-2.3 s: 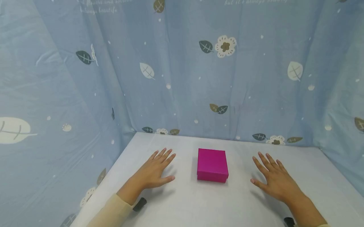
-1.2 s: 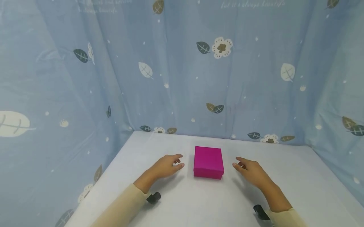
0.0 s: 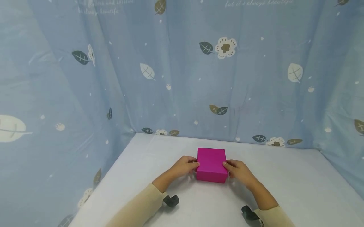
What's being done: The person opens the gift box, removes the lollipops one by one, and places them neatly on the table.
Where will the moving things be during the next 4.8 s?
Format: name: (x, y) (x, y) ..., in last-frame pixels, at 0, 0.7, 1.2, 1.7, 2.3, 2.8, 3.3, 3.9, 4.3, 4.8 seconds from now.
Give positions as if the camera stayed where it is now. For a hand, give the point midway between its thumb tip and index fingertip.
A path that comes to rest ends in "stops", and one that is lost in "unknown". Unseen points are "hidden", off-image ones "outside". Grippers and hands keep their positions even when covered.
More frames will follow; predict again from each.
magenta box lid: (212, 161) (212, 155) (199, 152) (182, 153) (165, 163) (151, 168) (142, 174) (137, 177) stops
left hand: (198, 164) (197, 157) (183, 153) (167, 153) (149, 157) (136, 165) (127, 172) (123, 176) (121, 176) (136, 161)
right hand: (224, 164) (225, 157) (214, 154) (197, 159) (176, 166) (163, 172) (151, 180) (146, 190) (146, 188) (156, 186)

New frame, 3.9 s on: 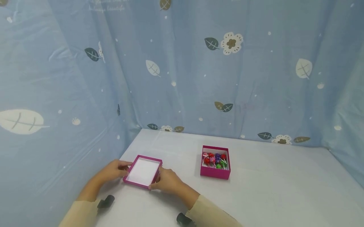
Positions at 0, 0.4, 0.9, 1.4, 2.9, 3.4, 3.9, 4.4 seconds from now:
pink lollipop: (212, 160) (212, 160) (212, 160) (212, 160) (211, 159) (212, 154) (226, 147) (238, 150)
left hand: (129, 170) (127, 171) (142, 157) (175, 156) (203, 162) stops
right hand: (151, 184) (151, 182) (160, 181) (186, 171) (208, 160) (212, 154) (227, 147) (238, 150)

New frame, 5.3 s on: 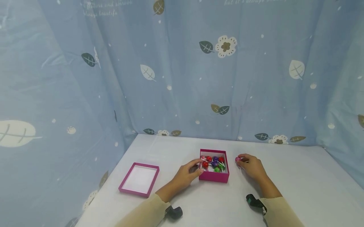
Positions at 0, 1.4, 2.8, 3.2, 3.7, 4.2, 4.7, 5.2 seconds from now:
purple lollipop: (214, 164) (214, 164) (213, 162) (211, 164) (210, 166) (210, 162) (223, 151) (233, 147)
right hand: (238, 161) (224, 152) (212, 165) (211, 161) (210, 169) (209, 162) (220, 151) (232, 145)

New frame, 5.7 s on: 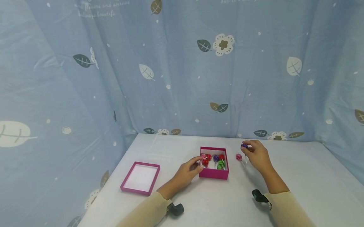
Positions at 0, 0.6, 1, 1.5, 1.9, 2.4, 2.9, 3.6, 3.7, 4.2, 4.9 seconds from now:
purple lollipop: (244, 146) (248, 150) (247, 154) stops
right hand: (243, 146) (246, 150) (247, 155) (248, 157) (248, 157) (250, 154) (239, 150) (215, 153) (213, 155) (211, 158) (210, 159)

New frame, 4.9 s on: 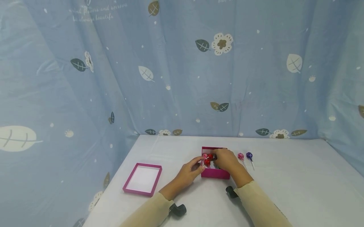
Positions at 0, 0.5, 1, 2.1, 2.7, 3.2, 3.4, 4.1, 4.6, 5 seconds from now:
purple lollipop: (215, 157) (215, 157) (215, 154) (238, 146) (255, 149) (260, 154) stops
right hand: (211, 159) (211, 159) (211, 154) (236, 146) (254, 150) (259, 156) (258, 156) (259, 156) (252, 152) (232, 151)

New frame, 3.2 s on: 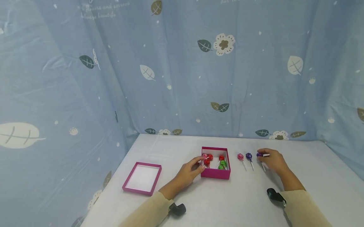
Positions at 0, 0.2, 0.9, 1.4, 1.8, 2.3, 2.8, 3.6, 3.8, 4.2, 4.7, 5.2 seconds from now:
red lollipop: (222, 158) (222, 158) (222, 158) (222, 158) (222, 158) (222, 158) (221, 155) (219, 152) (219, 150) (227, 146) (234, 144) (250, 148)
right hand: (259, 156) (258, 157) (259, 157) (252, 153) (232, 151) (219, 155) (219, 159) (217, 154) (217, 152) (224, 147) (231, 144) (250, 147)

